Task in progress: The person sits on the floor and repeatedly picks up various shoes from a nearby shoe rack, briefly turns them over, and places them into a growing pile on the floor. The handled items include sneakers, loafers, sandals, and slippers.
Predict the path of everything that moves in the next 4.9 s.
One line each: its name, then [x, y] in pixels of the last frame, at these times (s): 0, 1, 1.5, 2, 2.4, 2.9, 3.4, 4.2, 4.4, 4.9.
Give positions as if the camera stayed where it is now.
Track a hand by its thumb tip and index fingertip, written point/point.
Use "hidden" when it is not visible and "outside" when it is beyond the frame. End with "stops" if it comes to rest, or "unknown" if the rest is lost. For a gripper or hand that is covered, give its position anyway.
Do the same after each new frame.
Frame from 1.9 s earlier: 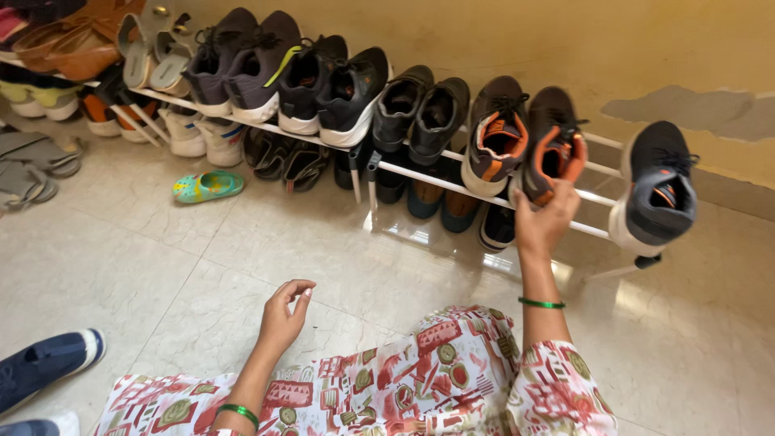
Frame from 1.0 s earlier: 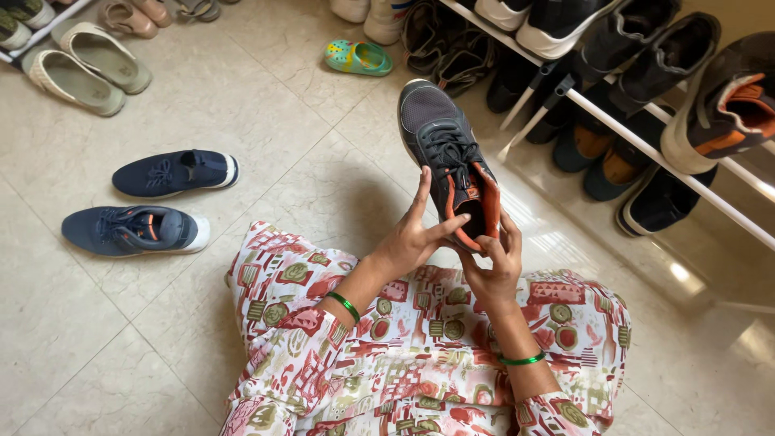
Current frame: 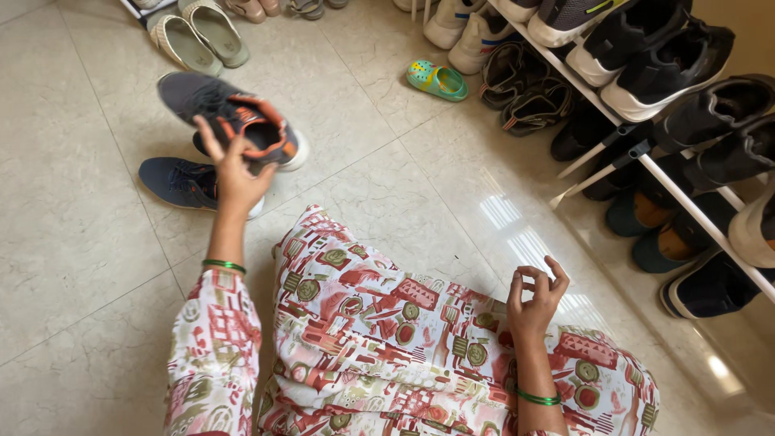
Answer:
gray and orange sneaker: [232, 119] [190, 149] stops
gray and orange sneaker: [756, 230] [756, 230] outside outside [666, 205] [496, 209] [372, 159] [280, 134] [295, 149] [295, 149]
left hand: [271, 166]/[254, 153] [468, 216]/[487, 194] [480, 238]/[507, 219] [481, 238]/[509, 219] [501, 246]/[520, 216] [484, 249]/[487, 198] [369, 167]/[375, 152] [291, 161]/[283, 122] [375, 161]/[369, 125] [521, 278]/[540, 264]
right hand: [519, 273]/[522, 269] [588, 269]/[594, 263] [752, 242]/outside [746, 261]/outside [580, 274]/[623, 286] [498, 287]/[504, 279] [501, 284]/[527, 259] [534, 266]/[544, 250] [589, 267]/[601, 256] [682, 298]/[700, 291]

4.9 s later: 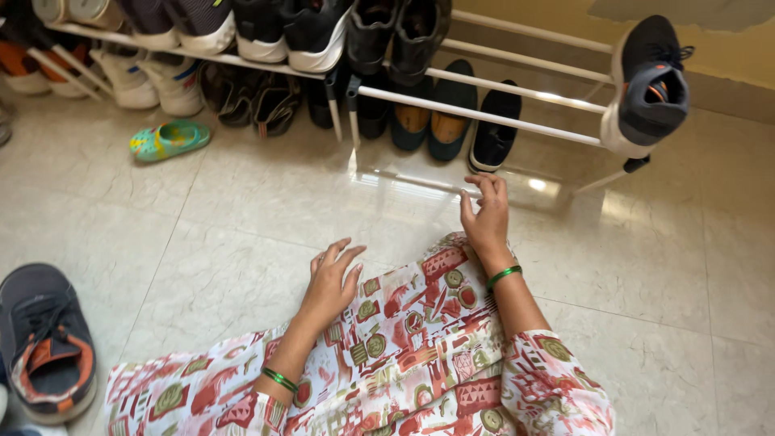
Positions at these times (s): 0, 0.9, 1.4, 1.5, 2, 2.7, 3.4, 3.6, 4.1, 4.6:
blue sneaker with gray heel: [647, 87] [663, 74] [468, 111] [411, 128] [310, 235] [237, 231] [4, 355] outside [1, 341] [1, 341]
left hand: [357, 270]/[362, 248] [352, 265]/[359, 245] [350, 258]/[354, 235] [345, 257]/[345, 232] [346, 254]/[311, 224] [245, 257]/[235, 218] [94, 346]/[26, 335] [60, 352]/outside [134, 292]/[70, 286] [351, 255]/[354, 240]
right hand: [464, 193]/[468, 180] [612, 149]/[656, 145] [455, 202]/[491, 192] [425, 221]/[454, 209] [366, 276]/[367, 257] [385, 235]/[389, 217] [373, 239]/[372, 225] [374, 245]/[371, 230] [371, 243]/[368, 234] [466, 168]/[482, 140]

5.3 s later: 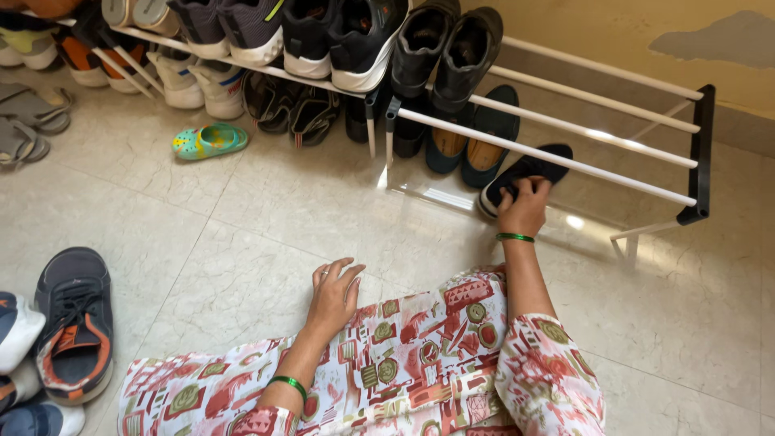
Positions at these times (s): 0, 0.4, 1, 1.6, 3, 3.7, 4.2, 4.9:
navy canvas shoe with white sole: [527, 178] [513, 203] [400, 248] [385, 251] outside outside stops
left hand: [356, 283]/[363, 268] [358, 286]/[365, 269] [366, 307]/[365, 267] [343, 300]/[352, 280] outside outside [230, 296]/[234, 284] [329, 271]/[336, 258]
right hand: [505, 191]/[516, 184] [471, 215]/[488, 207] [371, 297]/[366, 285] [408, 262]/[409, 260] [386, 263]/[385, 260] [374, 267]/[373, 263] [370, 270]/[368, 266] [439, 188]/[456, 152]

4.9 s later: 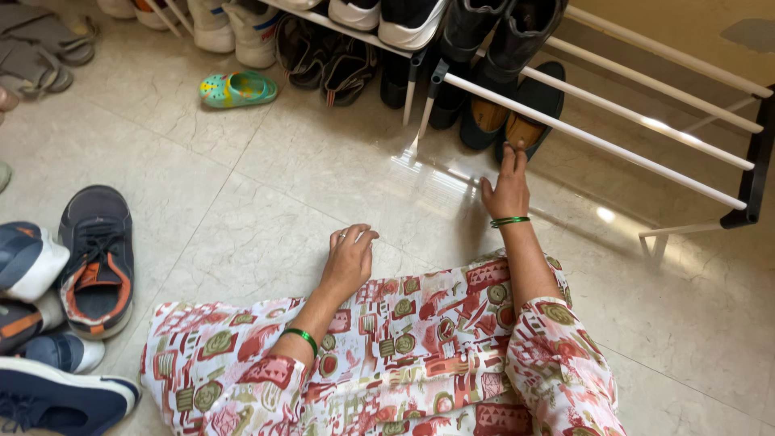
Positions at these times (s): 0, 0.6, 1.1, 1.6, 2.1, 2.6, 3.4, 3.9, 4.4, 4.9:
teal loafer with tan insole: [530, 114] [519, 160] [475, 198] [347, 211] [180, 217] [151, 244] [172, 229] stops
black leather strap shoe: [523, 36] [523, 36] [523, 36] [523, 36] [523, 36] [523, 36] [523, 36] [523, 36] [536, 65] [517, 88]
left hand: [367, 249]/[376, 237] [372, 249]/[381, 237] [380, 245]/[387, 232] [344, 246]/[329, 234] [197, 248]/[152, 244] [161, 266]/[116, 260] [242, 234]/[199, 209] [371, 252]/[374, 239] [373, 251]/[376, 240] [370, 242]/[373, 230]
right hand: [484, 180]/[509, 145] [487, 208]/[501, 192] [438, 238]/[454, 232] [381, 286]/[372, 277] [394, 269]/[388, 258] [393, 267]/[388, 261] [392, 247]/[390, 240] [458, 178]/[465, 157] [502, 102]/[536, 79] [486, 162]/[517, 157]

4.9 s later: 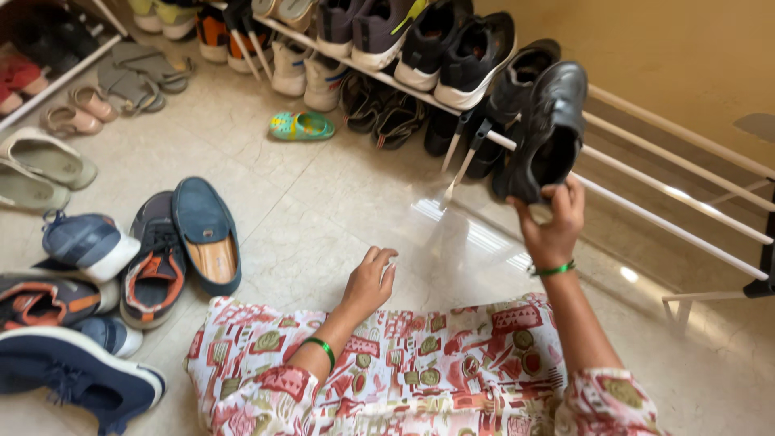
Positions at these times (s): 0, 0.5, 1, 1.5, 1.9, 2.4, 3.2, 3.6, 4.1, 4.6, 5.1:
black leather strap shoe: [542, 131] [375, 244] [274, 224] [151, 309] [156, 280] [186, 275] stops
black leather strap shoe: [521, 80] [521, 80] [521, 80] [521, 80] [521, 80] [521, 80] [521, 80] [522, 70] [530, 91] [426, 203] [296, 229]
left hand: [393, 266]/[396, 255] [388, 264]/[368, 254] [276, 248]/[251, 237] [153, 343]/[126, 328] [182, 300]/[143, 295] [201, 304]/[146, 292] [389, 262]/[392, 250] [392, 261]/[395, 251] [391, 260]/[395, 250] [384, 257]/[375, 236] [294, 273]/[279, 253]
right hand: [510, 197]/[541, 194] [403, 294]/[410, 287] [417, 275]/[426, 245] [419, 275]/[417, 250] [415, 279]/[412, 258] [413, 276]/[409, 257] [472, 210]/[478, 191] [494, 112]/[538, 70] [499, 135]/[526, 126] [425, 265]/[438, 255] [361, 289]/[357, 270]

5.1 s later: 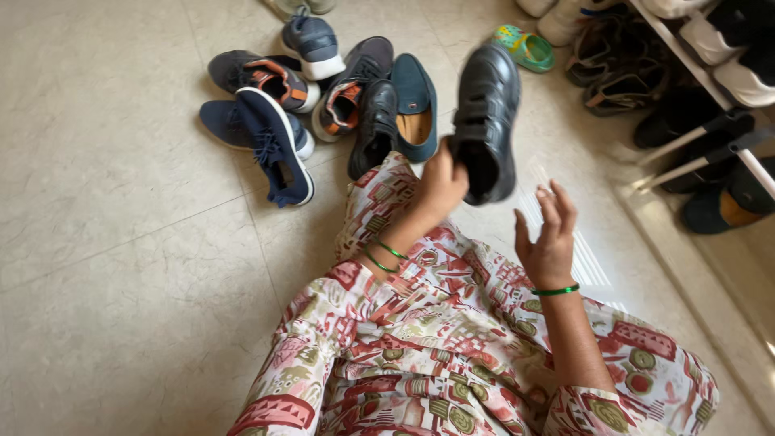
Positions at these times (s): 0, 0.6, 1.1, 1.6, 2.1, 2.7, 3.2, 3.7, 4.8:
black leather strap shoe: [486, 124] [309, 116] [301, 123] [355, 152] stops
teal loafer with tan insole: [729, 203] [729, 203] [729, 203] [729, 203] [729, 203] [729, 203] outside [743, 230] [618, 133]
left hand: [456, 163]/[455, 136] [299, 143]/[280, 124] [296, 145]/[277, 119] [374, 101]/[371, 78] [579, 181]/[594, 165] [727, 203]/[742, 179] [617, 175]/[620, 166] [621, 175]/[624, 168] [587, 157]/[574, 139]
right hand: [517, 215]/[536, 195] [554, 238]/[562, 222] [553, 227]/[555, 217] [601, 232]/[610, 224] [681, 261]/[690, 252] [651, 245]/[653, 240] [732, 224]/outside [653, 240]/[678, 235] [626, 209]/[631, 183]

